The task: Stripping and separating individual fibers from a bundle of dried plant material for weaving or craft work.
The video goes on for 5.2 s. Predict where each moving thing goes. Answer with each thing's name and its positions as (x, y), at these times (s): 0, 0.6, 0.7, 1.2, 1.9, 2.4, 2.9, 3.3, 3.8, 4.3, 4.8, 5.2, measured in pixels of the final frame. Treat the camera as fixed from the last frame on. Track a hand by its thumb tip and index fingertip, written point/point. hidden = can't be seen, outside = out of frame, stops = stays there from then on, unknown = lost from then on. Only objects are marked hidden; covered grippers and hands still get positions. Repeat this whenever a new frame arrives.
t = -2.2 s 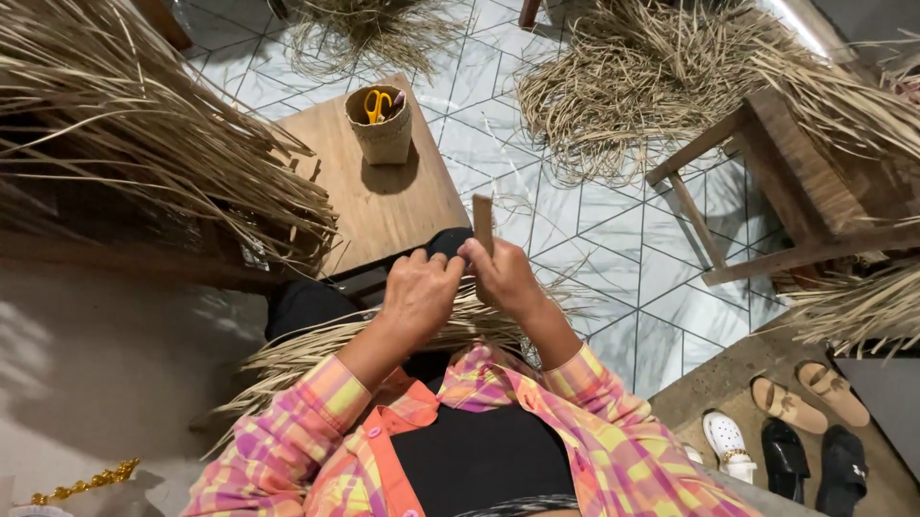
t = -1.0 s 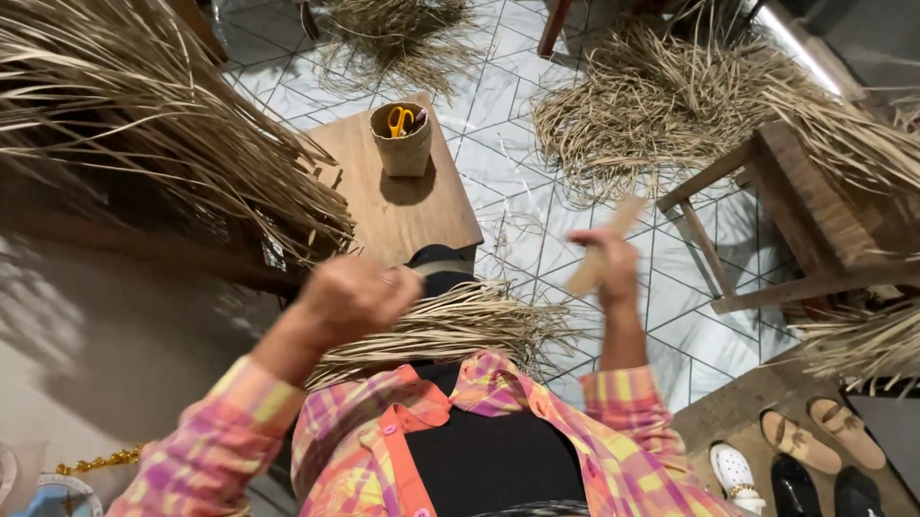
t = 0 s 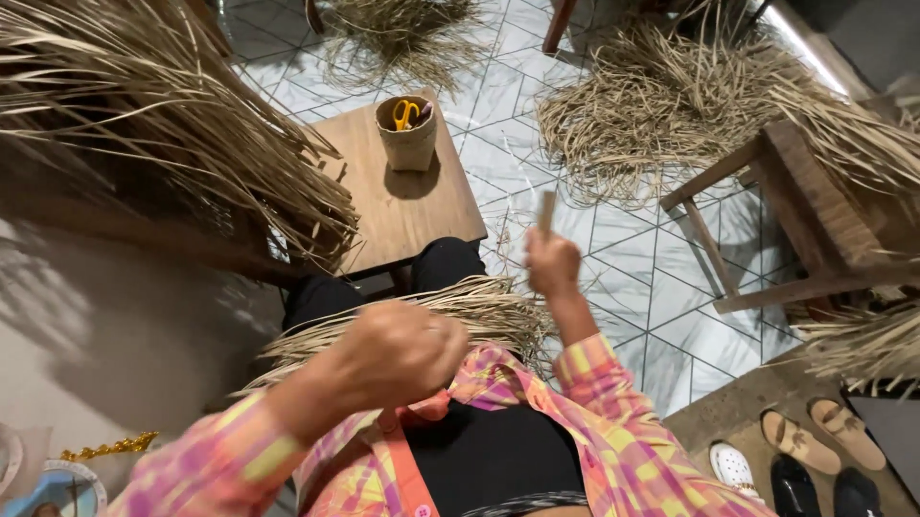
flat wooden scraper stick: (545, 230) (522, 257) (489, 263) (499, 248) (509, 177) (478, 200) (595, 217) (611, 242) (458, 262) (480, 231) (449, 287) (459, 230)
single dried leaf strip: (496, 304) (452, 263) (466, 249) (473, 287) (419, 255) (451, 231) (423, 259) (406, 248) (424, 237) (443, 281) (379, 280) (384, 256)
left hand: (438, 331)/(437, 344) (427, 286)/(420, 282) (452, 285)/(445, 293) (482, 307)/(481, 323) (362, 250)/(368, 229) (460, 252)/(458, 260) (337, 269)/(333, 277) (334, 254)/(342, 258) (436, 298)/(436, 305) (427, 293)/(412, 300) (303, 236)/(320, 257) (384, 246)/(383, 253)
right hand: (533, 228)/(526, 252) (501, 246)/(482, 241) (466, 262)/(448, 258) (475, 247)/(464, 266) (492, 179)/(498, 214) (460, 206)/(477, 237) (582, 225)/(584, 240) (600, 233)/(582, 244) (441, 252)/(425, 282) (455, 239)/(459, 269) (462, 304)/(475, 314) (461, 258)/(468, 263)

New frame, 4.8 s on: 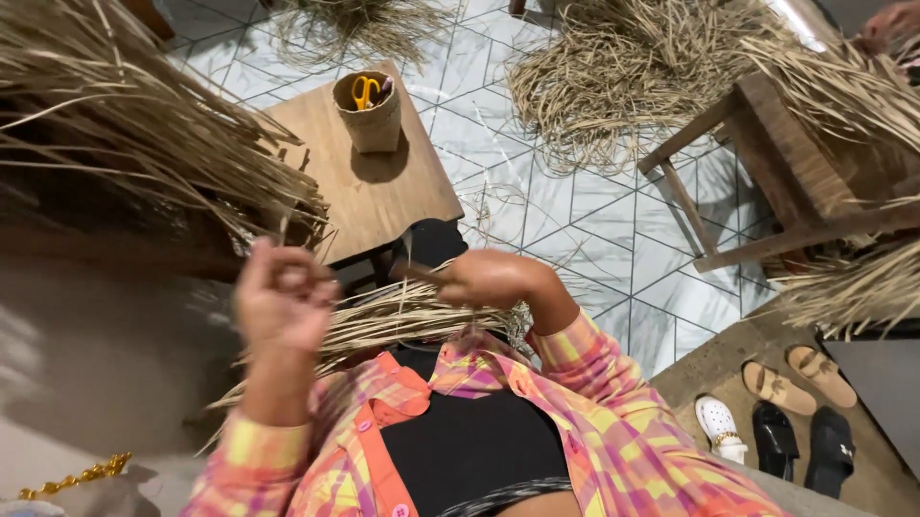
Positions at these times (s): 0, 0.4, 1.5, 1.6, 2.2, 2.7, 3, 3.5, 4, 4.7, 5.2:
flat wooden scraper stick: (427, 276) (431, 216) (647, 194) (679, 202) (531, 199) (633, 166) (539, 220) (534, 218) (637, 227) (649, 244) (554, 262)
single dried leaf strip: (352, 276) (354, 250) (401, 252) (380, 256) (399, 281) (430, 279) (377, 202) (371, 208) (251, 354) (521, 266) (474, 261)
left hand: (265, 237)/(285, 258) (353, 240)/(353, 247) (336, 272)/(328, 282) (305, 262)/(301, 270) (370, 250)/(345, 186) (416, 288)/(425, 284) (429, 275)/(431, 275) (476, 307)/(472, 311) (24, 407)/outside (483, 275)/(491, 289) (477, 277)/(478, 282)
right hand: (441, 293)/(457, 301) (436, 245)/(445, 250) (623, 201)/(618, 222) (657, 206)/(652, 225) (522, 229)/(533, 244) (612, 180)/(616, 204) (527, 212)/(507, 219) (507, 217)/(500, 248) (619, 224)/(602, 243) (613, 210)/(582, 225) (529, 251)/(504, 257)

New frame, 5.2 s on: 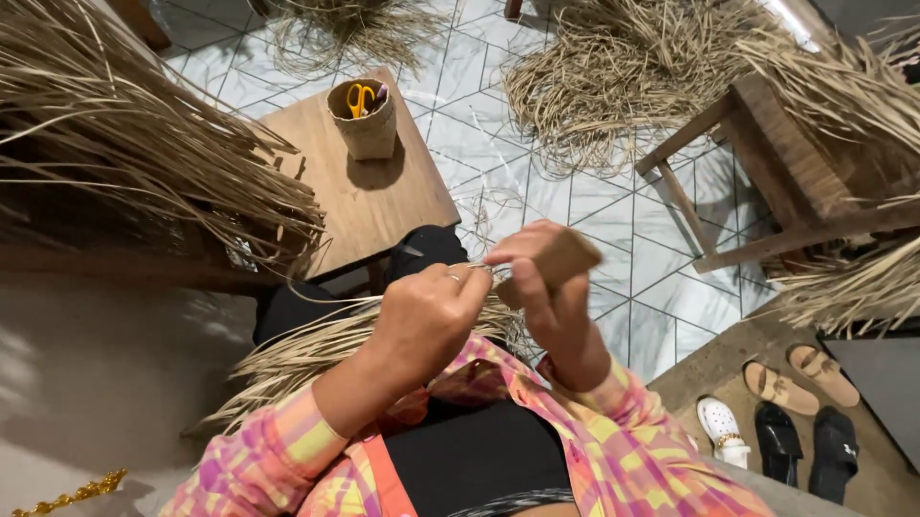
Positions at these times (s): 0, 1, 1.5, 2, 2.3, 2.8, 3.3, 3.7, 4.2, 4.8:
flat wooden scraper stick: (548, 269) (712, 246) (478, 252) (501, 240) (513, 233) (486, 216) (501, 169) (603, 183) (394, 222) (388, 219)
single dried leaf strip: (467, 269) (348, 282) (301, 287) (403, 244) (411, 248) (426, 256) (365, 231) (286, 291) (417, 284) (315, 327)
right hand: (522, 258)/(497, 264) (700, 250)/(740, 232) (457, 262)/(443, 232) (657, 167)/(652, 165) (511, 234)/(490, 229) (457, 197)/(444, 205) (491, 170)/(490, 190) (612, 199)/(612, 197) (395, 221)/(397, 212) (396, 296)/(391, 284)

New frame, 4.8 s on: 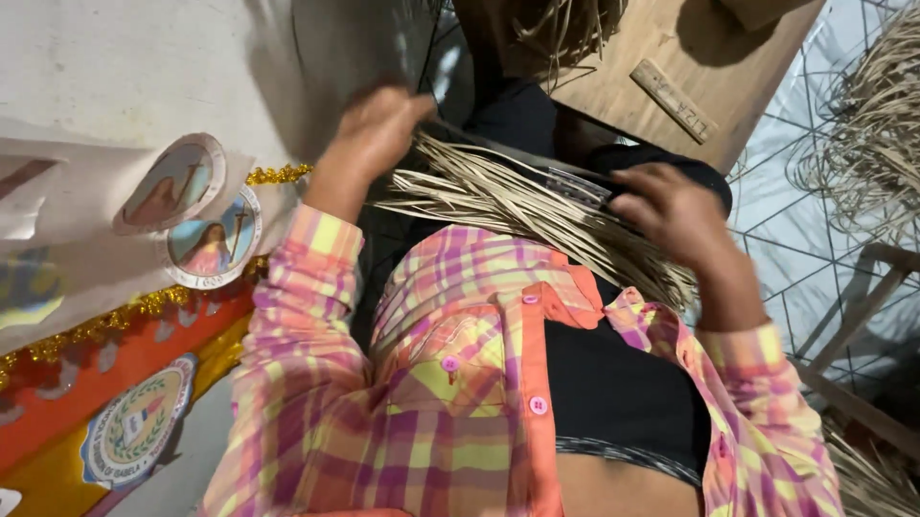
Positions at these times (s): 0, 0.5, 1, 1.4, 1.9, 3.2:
flat wooden scraper stick: (673, 101) (673, 101) (673, 101) (654, 102) outside hidden
small bundle of dried leaf strips: (525, 208) (542, 198) (554, 225) (549, 217) stops
left hand: (431, 103)/(418, 136) (473, 137)/(483, 136) (492, 170)/(503, 167) (500, 180)/(517, 175) (509, 166)/(527, 169) (537, 175)/(555, 170)
right hand: (616, 202)/(614, 176) (679, 284)/(674, 286) (684, 292)/(685, 246) (646, 127)/(661, 115) outside (677, 126)/(681, 134)

